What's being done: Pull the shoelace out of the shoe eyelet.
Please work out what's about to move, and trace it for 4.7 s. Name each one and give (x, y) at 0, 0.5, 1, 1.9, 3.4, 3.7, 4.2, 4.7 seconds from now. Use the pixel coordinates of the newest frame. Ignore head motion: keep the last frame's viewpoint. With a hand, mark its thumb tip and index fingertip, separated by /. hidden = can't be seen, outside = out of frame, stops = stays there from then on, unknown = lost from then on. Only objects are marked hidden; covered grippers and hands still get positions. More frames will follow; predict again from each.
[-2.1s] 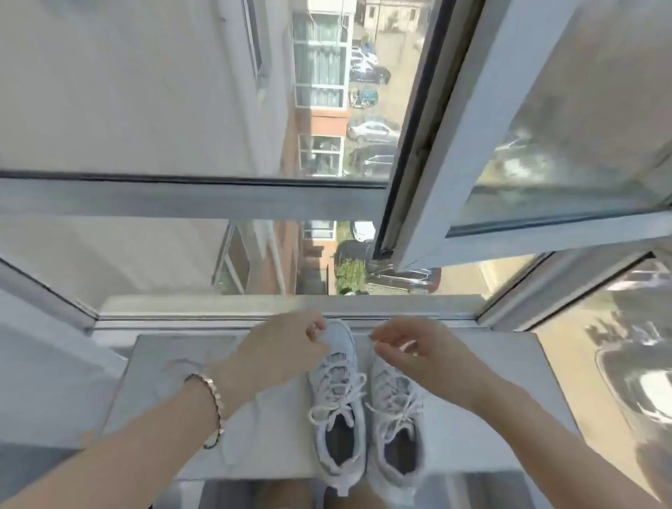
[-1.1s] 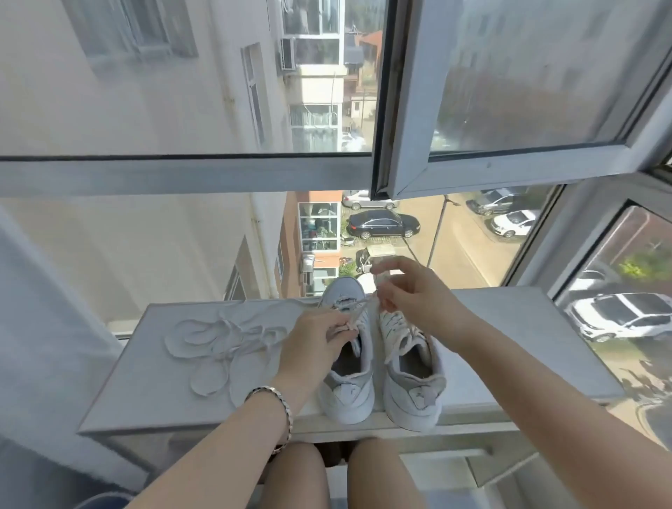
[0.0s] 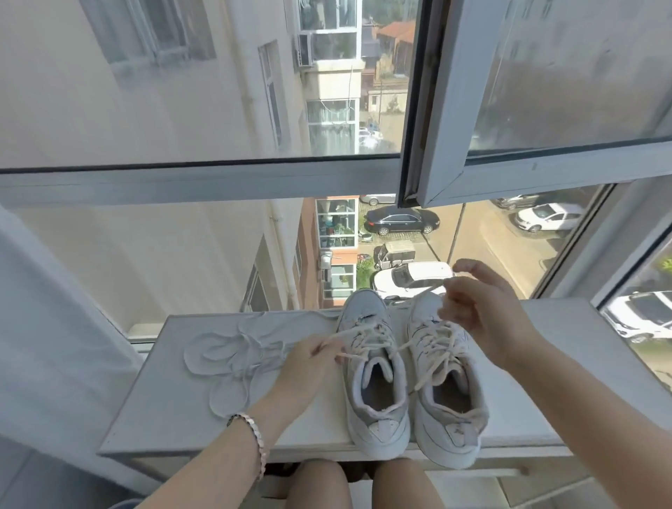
white shoelace: (372, 339) (371, 339) (380, 348) (389, 335) (360, 345) (368, 336) (382, 330) (383, 332)
left hand: (334, 334)/(340, 355) (345, 322)/(337, 292) (405, 363)/(382, 330) (402, 365)/(384, 325) (369, 365)/(367, 335) (369, 366)/(369, 337) (371, 370)/(372, 337) (375, 369)/(374, 338)
right hand: (444, 282)/(455, 275) (408, 310)/(407, 298) (377, 355)/(387, 356) (404, 303)/(414, 306) (358, 336)/(362, 340) (371, 302)/(377, 324) (393, 272)/(410, 286) (405, 301)/(423, 312)

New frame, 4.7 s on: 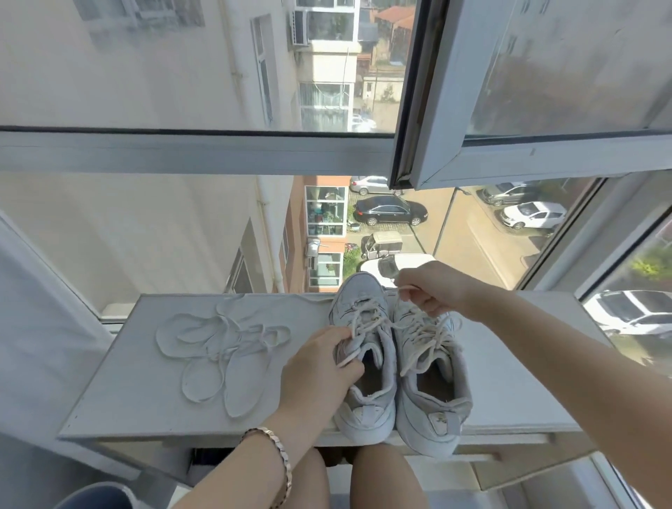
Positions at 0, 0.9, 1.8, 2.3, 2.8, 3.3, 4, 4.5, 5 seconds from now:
white shoelace: (368, 318) (351, 331) (372, 321) (354, 322) (358, 326) (362, 324) (372, 316) (358, 323) (361, 313)
left hand: (357, 355)/(358, 324) (353, 354)/(357, 323) (352, 352)/(354, 322) (352, 352)/(354, 320) (357, 335)/(353, 323) (356, 338)/(351, 333) stops
right hand: (392, 287)/(410, 298) (346, 306)/(350, 316) (407, 307)/(421, 321) (353, 317)/(370, 329) (358, 315)/(361, 317) (361, 307)/(349, 302) (392, 280)/(389, 284) (356, 305)/(355, 308) (354, 314)/(343, 302)

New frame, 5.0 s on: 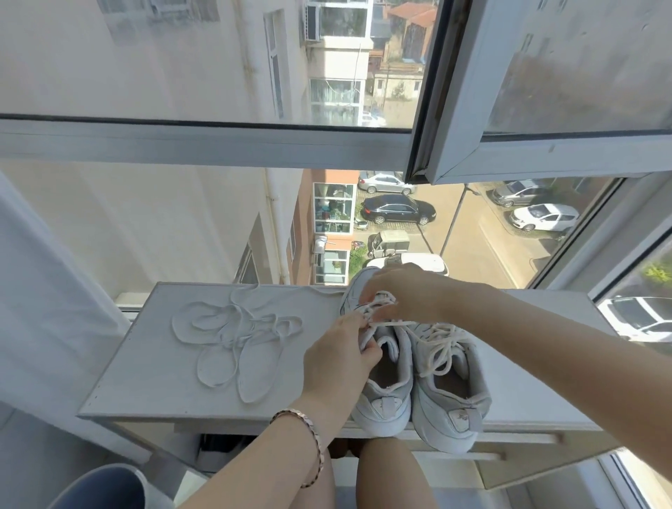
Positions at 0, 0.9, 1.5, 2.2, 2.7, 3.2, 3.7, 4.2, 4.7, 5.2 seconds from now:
white sneaker: (378, 355) (379, 355) (378, 357) (366, 353) (350, 361) (348, 362) (350, 363) (351, 366) stops
white shoelace: (375, 305) (369, 309) (384, 310) (374, 309) (360, 315) (333, 308) (343, 304) (360, 317) (327, 311) (362, 320)
left hand: (371, 334)/(369, 322) (371, 331)/(371, 318) (367, 334)/(369, 304) (355, 294)/(361, 299) (354, 305)/(356, 308) (305, 275)/(309, 288) (344, 278)/(318, 301) (367, 315)/(360, 312) (276, 275)/(278, 285) (360, 313)/(358, 313)
right hand: (368, 306)/(357, 294) (372, 312)/(373, 308) (404, 268)/(431, 256) (384, 325)/(400, 340) (372, 339)/(385, 342) (370, 330)/(375, 333) (371, 331)/(377, 339) (369, 336)/(379, 342) (378, 333)/(385, 341) (376, 335)/(391, 345)

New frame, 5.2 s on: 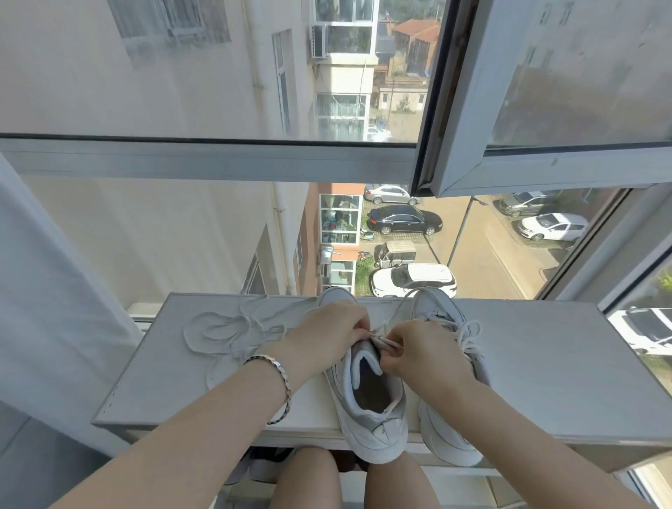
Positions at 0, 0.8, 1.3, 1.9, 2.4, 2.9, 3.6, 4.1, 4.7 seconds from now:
white shoelace: (370, 332) (366, 328) (374, 327) (370, 329) (364, 331) (350, 327) (352, 331) (351, 332) (360, 329)
left hand: (367, 324)/(365, 325) (367, 321)/(374, 321) (373, 311)/(377, 321) (369, 320)/(370, 325) (360, 316)/(364, 325) (398, 349)/(371, 335) (380, 365)/(370, 349) stops
right hand: (383, 347)/(398, 356) (383, 346)/(396, 359) (392, 339)/(403, 354) (378, 330)/(378, 320) (381, 345)/(376, 340) (353, 326)/(373, 338) (351, 339)/(354, 337) (352, 337)/(362, 340) (365, 341)/(369, 343)

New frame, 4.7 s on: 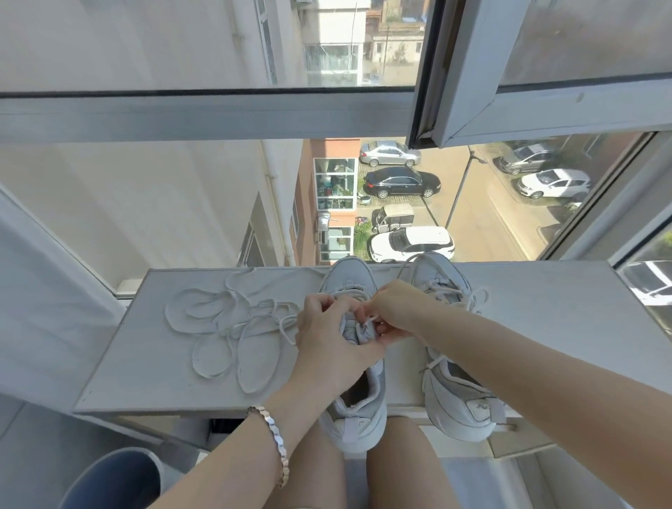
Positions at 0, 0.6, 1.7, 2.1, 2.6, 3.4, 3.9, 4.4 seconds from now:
white shoelace: (355, 301) (355, 294) (328, 307) (341, 297) (327, 312) (320, 304) (325, 306) (328, 308)
left hand: (381, 338)/(372, 321) (384, 335)/(362, 308) (317, 316)/(326, 307) (322, 318)/(327, 296) (331, 314)/(333, 308) (331, 315)/(330, 307) (330, 314)/(331, 308) (332, 313)/(335, 304)
right hand: (361, 313)/(365, 316) (370, 277)/(371, 287) (335, 303)/(319, 298) (346, 273)/(348, 281) (332, 304)/(330, 304) (320, 298)/(299, 289) (335, 291)/(328, 292) (334, 298)/(310, 298)

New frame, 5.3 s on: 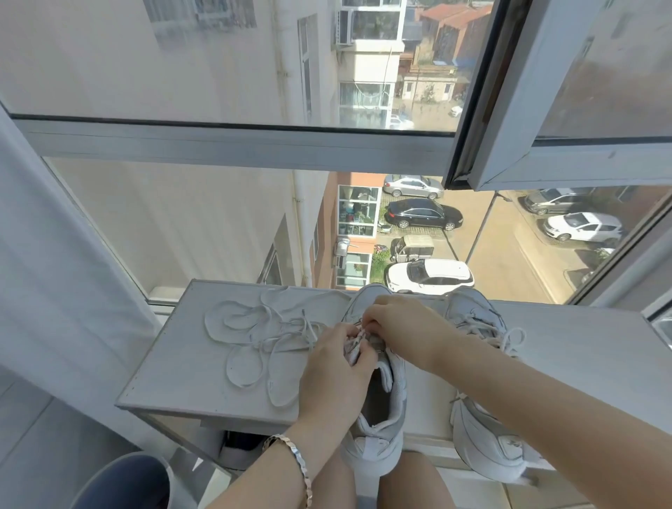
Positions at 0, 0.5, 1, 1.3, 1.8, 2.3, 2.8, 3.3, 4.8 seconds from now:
white shoelace: (361, 329) (359, 332) (369, 314) (376, 322) (365, 327) (378, 317) (381, 325) (394, 321) (368, 313)
left hand: (366, 337)/(366, 327) (367, 338)/(366, 327) (366, 337)/(366, 329) (363, 336)/(363, 328) (366, 338)/(364, 328) (367, 332)/(366, 332) (371, 335)/(391, 318) (391, 313)/(395, 316) (382, 301)/(363, 309)
right hand: (376, 315)/(360, 318) (363, 320)/(349, 319) (369, 310)/(352, 296) (390, 299)/(380, 297) (376, 305)/(370, 309) (424, 272)/(421, 260) (380, 343)/(403, 353) (400, 350)/(416, 354) (398, 346)/(407, 351)

